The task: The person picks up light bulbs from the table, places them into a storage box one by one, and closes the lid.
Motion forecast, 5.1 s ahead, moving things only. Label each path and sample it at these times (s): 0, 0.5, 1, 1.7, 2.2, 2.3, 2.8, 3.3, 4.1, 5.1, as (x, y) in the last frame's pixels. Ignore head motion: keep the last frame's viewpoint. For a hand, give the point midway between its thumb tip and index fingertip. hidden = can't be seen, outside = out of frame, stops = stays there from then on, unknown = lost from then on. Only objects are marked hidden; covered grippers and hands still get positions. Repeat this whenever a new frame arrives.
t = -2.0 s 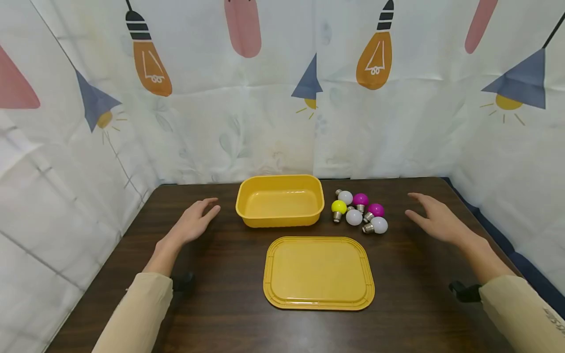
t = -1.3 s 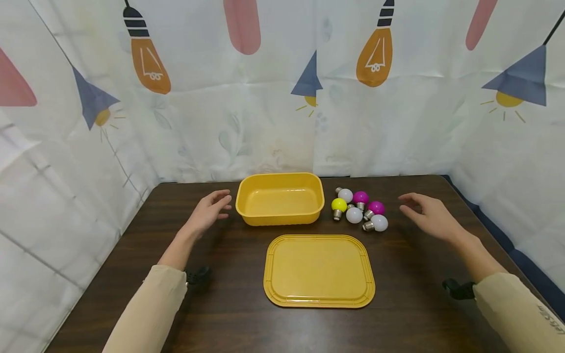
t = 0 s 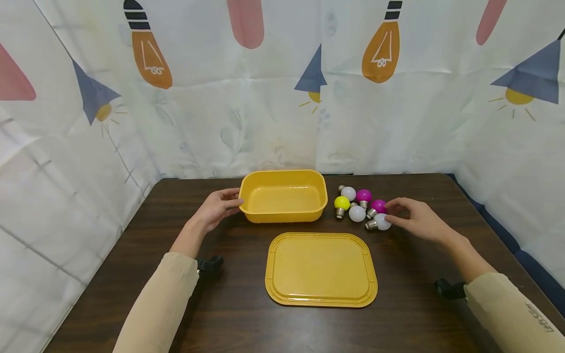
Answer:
white light bulb: (380, 223) (380, 221) (379, 220) (379, 222) (380, 222) (380, 222) (382, 222) (383, 221) (382, 213) (372, 201)
yellow plastic storage box: (283, 196) (283, 196) (283, 196) (283, 196) (283, 196) (283, 196) (283, 196) (283, 196) (286, 199) (294, 199)
left hand: (232, 195) (233, 194) (232, 196) (232, 196) (232, 196) (232, 196) (233, 196) (232, 196) (234, 197) (243, 197)
right hand: (379, 214) (378, 217) (374, 219) (373, 220) (375, 221) (375, 221) (378, 221) (378, 221) (377, 213) (367, 201)

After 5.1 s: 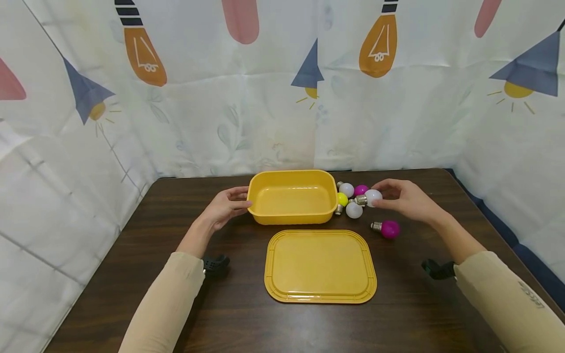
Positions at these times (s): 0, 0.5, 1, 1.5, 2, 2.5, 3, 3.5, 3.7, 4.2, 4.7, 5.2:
white light bulb: (371, 198) (363, 192) (352, 189) (338, 189) (323, 189) (308, 186) (293, 186) (285, 186) (280, 185) (273, 185) (272, 187) (268, 189)
right hand: (365, 198) (358, 191) (346, 189) (331, 188) (315, 189) (300, 187) (285, 187) (276, 187) (272, 185) (265, 185) (262, 187) (259, 189)

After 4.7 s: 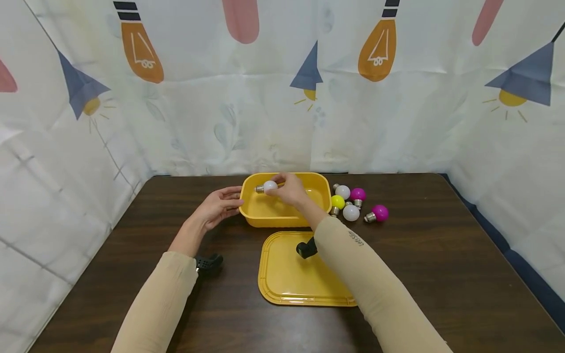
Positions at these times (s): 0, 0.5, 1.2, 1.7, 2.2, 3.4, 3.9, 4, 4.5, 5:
right hand: (258, 187) (255, 190) (255, 194) (255, 189) (258, 189) (293, 177) (308, 175) (311, 174) (328, 177) (346, 180)

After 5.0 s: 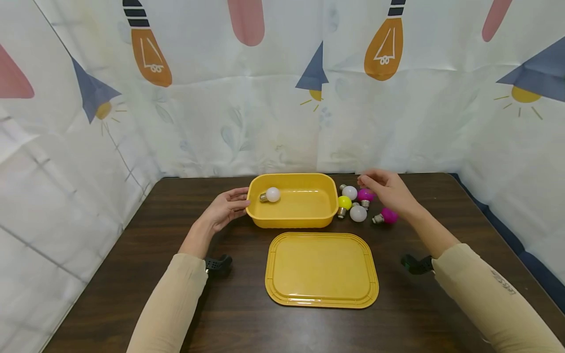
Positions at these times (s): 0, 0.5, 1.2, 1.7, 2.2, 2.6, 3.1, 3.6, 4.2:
right hand: (352, 180) (368, 190) (379, 208) (383, 216) (387, 222) (385, 220) stops

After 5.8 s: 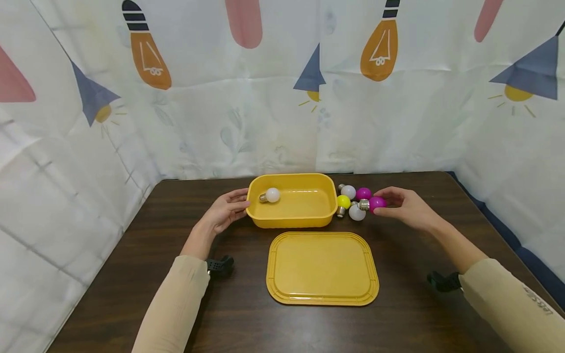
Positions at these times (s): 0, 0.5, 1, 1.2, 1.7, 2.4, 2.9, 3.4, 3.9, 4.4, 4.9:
magenta light bulb: (374, 204) (368, 201) (363, 196) (361, 197) (352, 195) (343, 191) (334, 191) (330, 192) (325, 191) (318, 193) (309, 194)
right hand: (369, 205) (362, 199) (356, 197) (354, 196) (344, 194) (334, 190) (325, 191) (321, 191) (316, 191) (309, 193) (299, 194)

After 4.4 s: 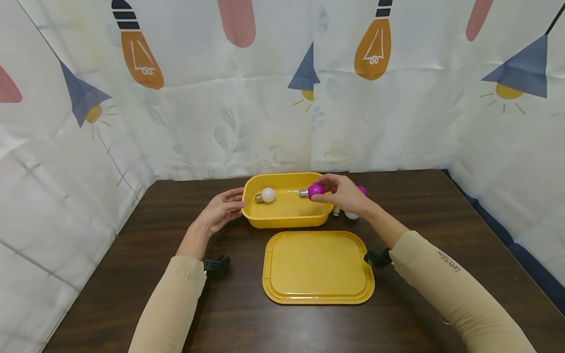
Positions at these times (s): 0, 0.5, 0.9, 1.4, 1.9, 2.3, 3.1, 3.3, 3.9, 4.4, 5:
magenta light bulb: (313, 192) (304, 193) (300, 194) (293, 194) (285, 197) (279, 197) (270, 198) (270, 198) (271, 203) stops
right hand: (304, 192) (294, 194) (290, 194) (283, 196) (275, 198) (268, 198) (260, 199) (260, 198) (260, 203) (258, 205) (257, 207)

